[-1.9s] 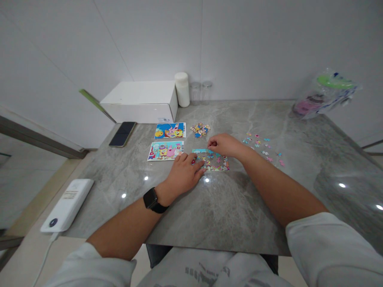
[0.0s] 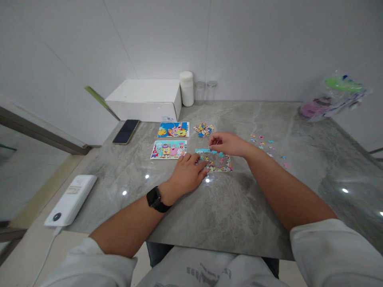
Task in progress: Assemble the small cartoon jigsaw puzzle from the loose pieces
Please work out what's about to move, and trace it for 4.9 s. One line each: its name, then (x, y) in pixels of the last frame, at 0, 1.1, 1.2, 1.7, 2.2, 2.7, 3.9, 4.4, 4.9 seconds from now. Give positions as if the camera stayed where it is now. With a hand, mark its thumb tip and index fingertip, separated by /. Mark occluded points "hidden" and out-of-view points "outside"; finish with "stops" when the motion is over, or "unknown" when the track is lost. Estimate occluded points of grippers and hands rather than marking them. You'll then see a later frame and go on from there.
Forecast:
right hand: (211, 148)/(210, 148) (210, 153)/(208, 154) (210, 153)/(208, 153) (209, 154)/(208, 154) (210, 153)/(208, 154) (211, 149)/(210, 150) (218, 146)/(216, 148) (217, 147)/(215, 149) (217, 153)/(213, 153)

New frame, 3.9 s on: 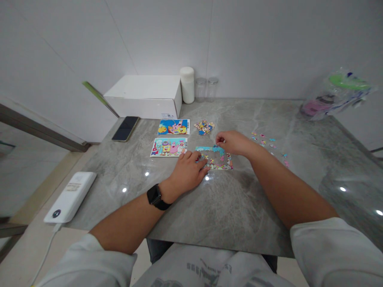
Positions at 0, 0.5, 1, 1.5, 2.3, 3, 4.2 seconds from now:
small light-blue jigsaw piece: (215, 145) (215, 146) (215, 151) (216, 148) (212, 154) (214, 154) hidden
left hand: (209, 169)/(208, 163) (209, 169)/(208, 162) (209, 168)/(207, 162) (209, 168)/(206, 163) (195, 158)/(199, 154) (200, 162)/(203, 157) (192, 147)/(197, 146)
right hand: (219, 144)/(216, 146) (218, 145)/(215, 147) (218, 151)/(214, 151) (219, 148)/(215, 149) (215, 156)/(213, 154) (217, 156)/(215, 156) (273, 113)/(271, 118)

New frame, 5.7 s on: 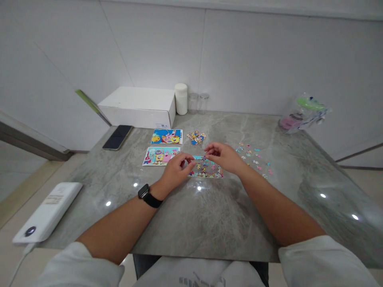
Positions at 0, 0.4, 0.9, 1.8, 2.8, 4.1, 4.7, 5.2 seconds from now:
small multicolored jigsaw piece: (204, 157) (197, 162) (197, 161) (192, 157) (195, 162) (195, 161) (199, 162) (199, 162)
left hand: (194, 163)/(193, 161) (193, 164)/(191, 168) (193, 161)/(192, 166) (190, 158)/(189, 161) (194, 163)/(194, 166) (192, 161)/(192, 165) (197, 170)/(200, 163) (197, 171)/(199, 163)
right hand: (206, 157)/(205, 153) (199, 162)/(198, 158) (199, 160)/(200, 164) (207, 149)/(207, 153) (199, 165)/(195, 163) (201, 163)/(199, 160) stops

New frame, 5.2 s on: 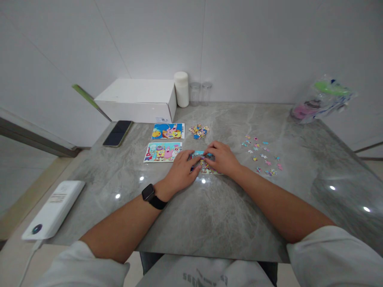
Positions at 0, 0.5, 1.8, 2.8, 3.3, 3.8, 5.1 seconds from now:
right hand: (204, 159)/(204, 156) (204, 159)/(204, 156) (205, 159)/(204, 157) (207, 156)/(205, 156) (212, 160)/(213, 158) (211, 161)/(211, 158) (208, 158)/(206, 156)

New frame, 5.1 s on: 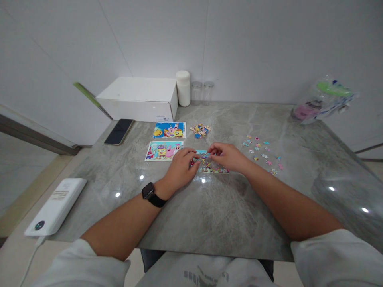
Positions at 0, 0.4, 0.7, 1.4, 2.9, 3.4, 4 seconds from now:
small light-blue jigsaw piece: (209, 154) (203, 157) (203, 161) (203, 161) (207, 156) stops
left hand: (199, 162)/(201, 159) (198, 159)/(198, 161) (197, 158)/(197, 161) (198, 159)/(198, 163) (203, 169)/(207, 164) stops
right hand: (210, 157)/(207, 155) (208, 156)/(204, 152) (218, 147)/(212, 140) (205, 165)/(201, 159) (209, 158)/(208, 155) stops

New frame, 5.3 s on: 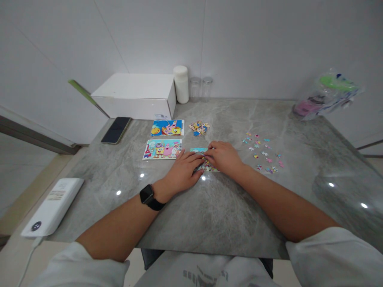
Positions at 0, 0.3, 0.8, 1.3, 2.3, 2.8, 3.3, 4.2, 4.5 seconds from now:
small light-blue jigsaw piece: (204, 155) (204, 155) (208, 153) (206, 154) (207, 152) (208, 148) (206, 145) (205, 150) (205, 150)
left hand: (203, 171)/(208, 163) (203, 171)/(207, 163) (202, 172)/(207, 163) (202, 172)/(207, 163) (202, 171)/(207, 163) (202, 172)/(207, 162) (202, 171)/(207, 163) (195, 161)/(198, 159) (197, 162)/(197, 163)
right hand: (206, 157)/(205, 156) (206, 157)/(204, 154) (211, 155)/(209, 150) (206, 156)/(206, 152) (206, 155)/(207, 155) (210, 147)/(207, 147) (208, 146)/(207, 145) (207, 150)/(204, 150) (207, 150)/(204, 150)

